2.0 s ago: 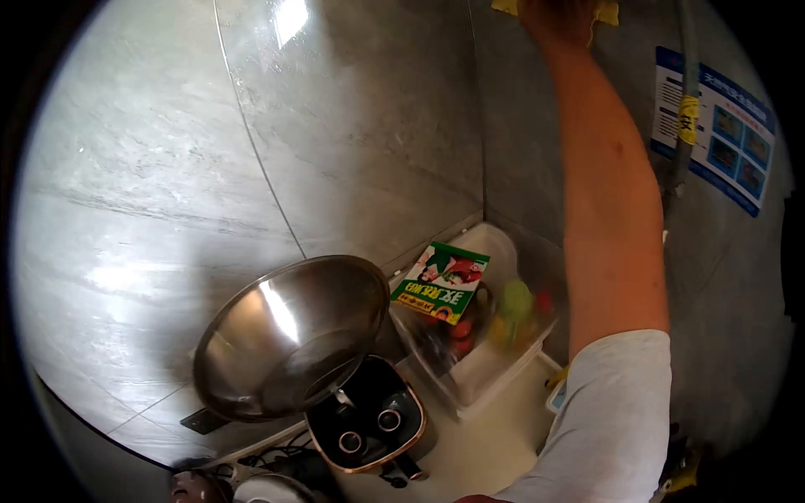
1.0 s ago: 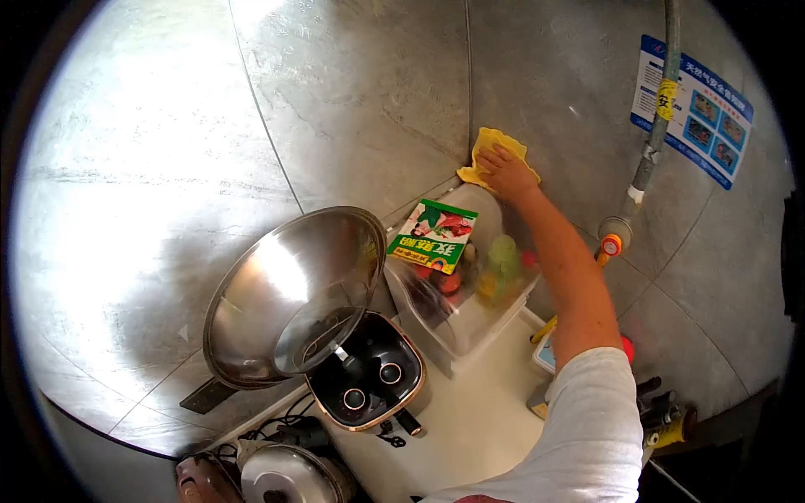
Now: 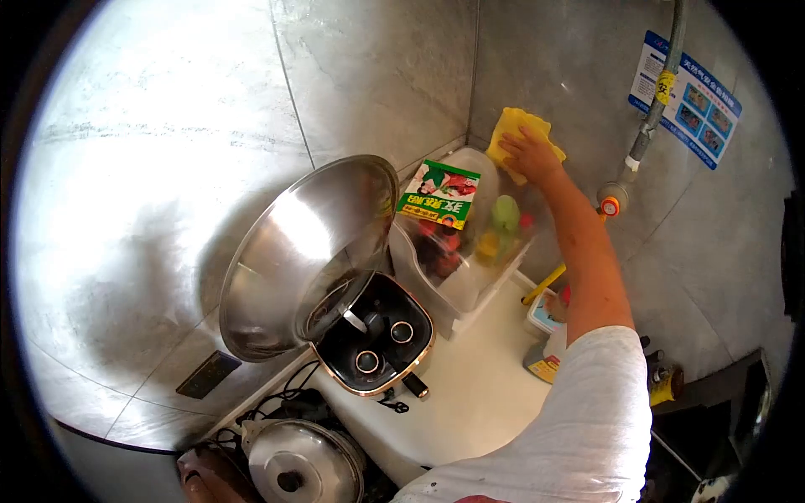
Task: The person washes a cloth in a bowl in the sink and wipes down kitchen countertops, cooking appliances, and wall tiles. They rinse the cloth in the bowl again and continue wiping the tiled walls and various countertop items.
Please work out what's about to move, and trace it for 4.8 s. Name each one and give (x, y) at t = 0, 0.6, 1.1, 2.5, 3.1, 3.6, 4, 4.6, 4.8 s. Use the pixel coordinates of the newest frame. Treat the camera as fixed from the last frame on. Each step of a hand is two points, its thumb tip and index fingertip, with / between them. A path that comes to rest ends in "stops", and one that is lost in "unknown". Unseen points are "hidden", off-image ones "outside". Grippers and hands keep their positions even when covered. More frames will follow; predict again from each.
yellow cleaning cloth: (523, 141) (512, 173) (513, 194) (502, 167) (476, 174) (480, 208) (520, 199) (520, 210) (494, 257)
green seasoning packet: (439, 194) (439, 194) (439, 194) (455, 152) (458, 132) (465, 135) (462, 175) (456, 175) (461, 181)
left hand: (318, 476)/(321, 469) outside (476, 282)/(479, 249) (446, 152)/(438, 146) (443, 131)/(443, 125) (450, 142)/(450, 135) (454, 193)/(457, 183) (445, 193)/(443, 184) (446, 200)/(454, 183)
right hand: (516, 163)/(509, 155) (501, 173)/(502, 159) (496, 201)/(497, 190) (485, 162)/(485, 156) (440, 183)/(445, 168) (463, 224)/(450, 202) (494, 203)/(494, 186) (496, 215)/(503, 197) (475, 267)/(480, 242)

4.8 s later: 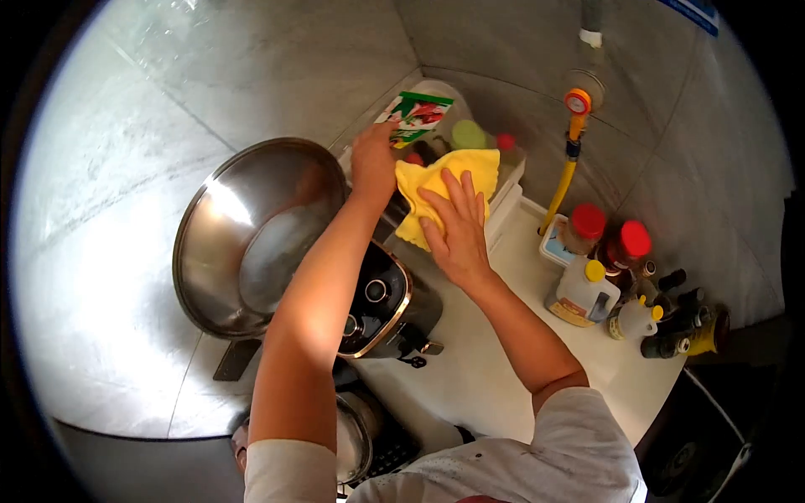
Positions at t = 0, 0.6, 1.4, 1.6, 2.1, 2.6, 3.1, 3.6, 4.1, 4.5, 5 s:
yellow cleaning cloth: (447, 195) (454, 221) (484, 127) (478, 152) (460, 157) (445, 229) (399, 178) (376, 203) (452, 256) (472, 232) (483, 230)
left hand: (391, 144)/(396, 123) (386, 145)/(396, 119) (386, 144)/(396, 120) (387, 144)/(395, 119) (391, 149)/(396, 120) (386, 144)/(392, 119) (381, 148)/(393, 134) (406, 144)/(393, 132) (410, 139)/(388, 114) (433, 157)/(418, 131) (438, 155)/(411, 155)
right hand: (425, 210)/(427, 181) (433, 240)/(449, 208) (468, 126)/(478, 104) (449, 176)/(452, 148) (448, 169)/(442, 148) (433, 250)/(424, 229) (376, 216)/(368, 188) (357, 197)/(357, 201) (449, 272)/(437, 251) (460, 249)/(463, 224) (471, 240)/(487, 221)

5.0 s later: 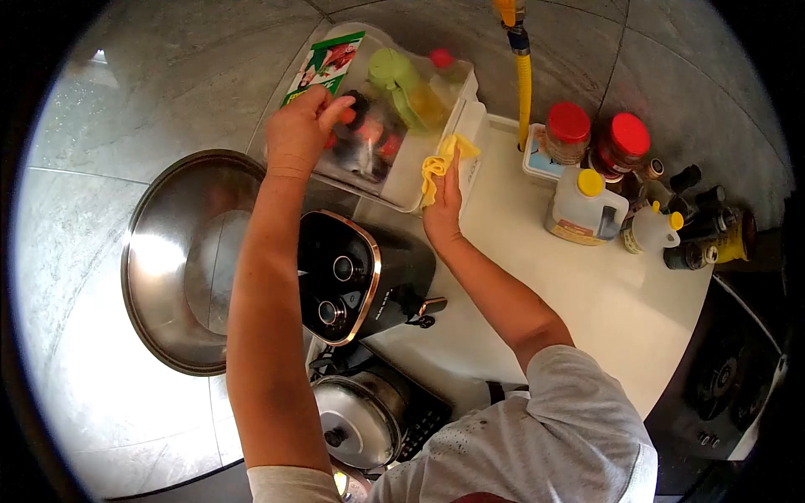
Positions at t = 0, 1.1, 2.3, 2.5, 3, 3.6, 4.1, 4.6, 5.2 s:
yellow cleaning cloth: (445, 163) (461, 142) (483, 115) (486, 119) (457, 180) (453, 186) (481, 126) (452, 208) (438, 233)
green seasoning packet: (324, 67) (318, 74) (311, 78) (298, 91) (314, 77) (317, 73) (301, 87) (319, 76) (293, 95)
left hand: (353, 97)/(325, 109) (364, 89)/(336, 112) (350, 90)/(337, 107) (348, 89)/(336, 102) (347, 86)/(337, 104) (346, 83)/(337, 100) (340, 86)/(333, 101) (342, 86)/(333, 97) (336, 91)/(335, 106)
right hand: (435, 179)/(448, 152) (445, 156)/(446, 137) (442, 133)/(445, 108) (439, 138)/(441, 113) (434, 200)/(430, 175) (435, 206)/(433, 184) (464, 119)/(484, 107) (440, 197)/(465, 188) (437, 254)/(442, 225)

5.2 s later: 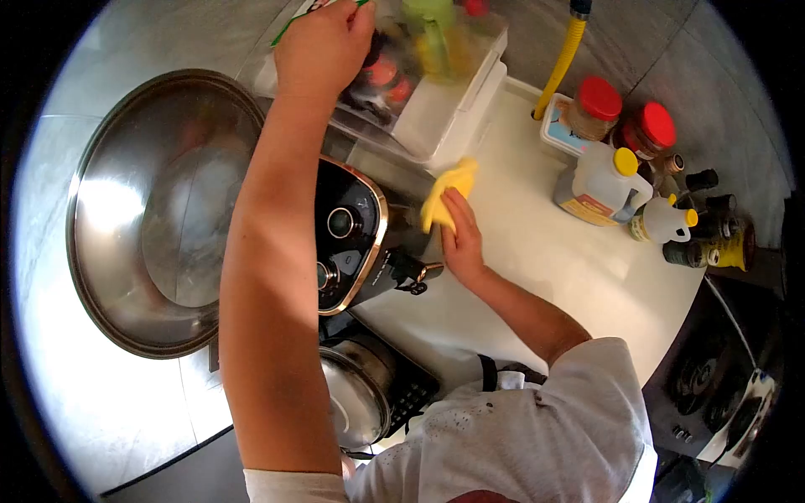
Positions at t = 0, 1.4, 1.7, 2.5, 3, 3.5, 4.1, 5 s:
yellow cleaning cloth: (448, 192) (412, 158) (490, 207) (499, 260) (487, 273) (577, 298) (687, 404) (603, 431)
green seasoning packet: (308, 10) outside (321, 5) (328, 1) stops
large steel wok lid: (176, 214) (176, 214) (176, 214) (176, 214) (176, 214) (199, 233) (522, 282) (510, 298)
left hand: (367, 8)/(359, 28) (369, 8)/(350, 18) (365, 6)/(348, 18) (369, 65)/(357, 69) (303, 273)/(239, 257) (337, 282)/(318, 273) (540, 334)/(539, 322) (523, 362)/(520, 338)
right hand: (445, 215)/(453, 183) (418, 197)/(409, 183) (468, 225)/(469, 202) (487, 275)/(475, 254) (491, 251)/(476, 248) (597, 266)/(559, 258) (723, 404)/(717, 360) (654, 425)/(626, 406)

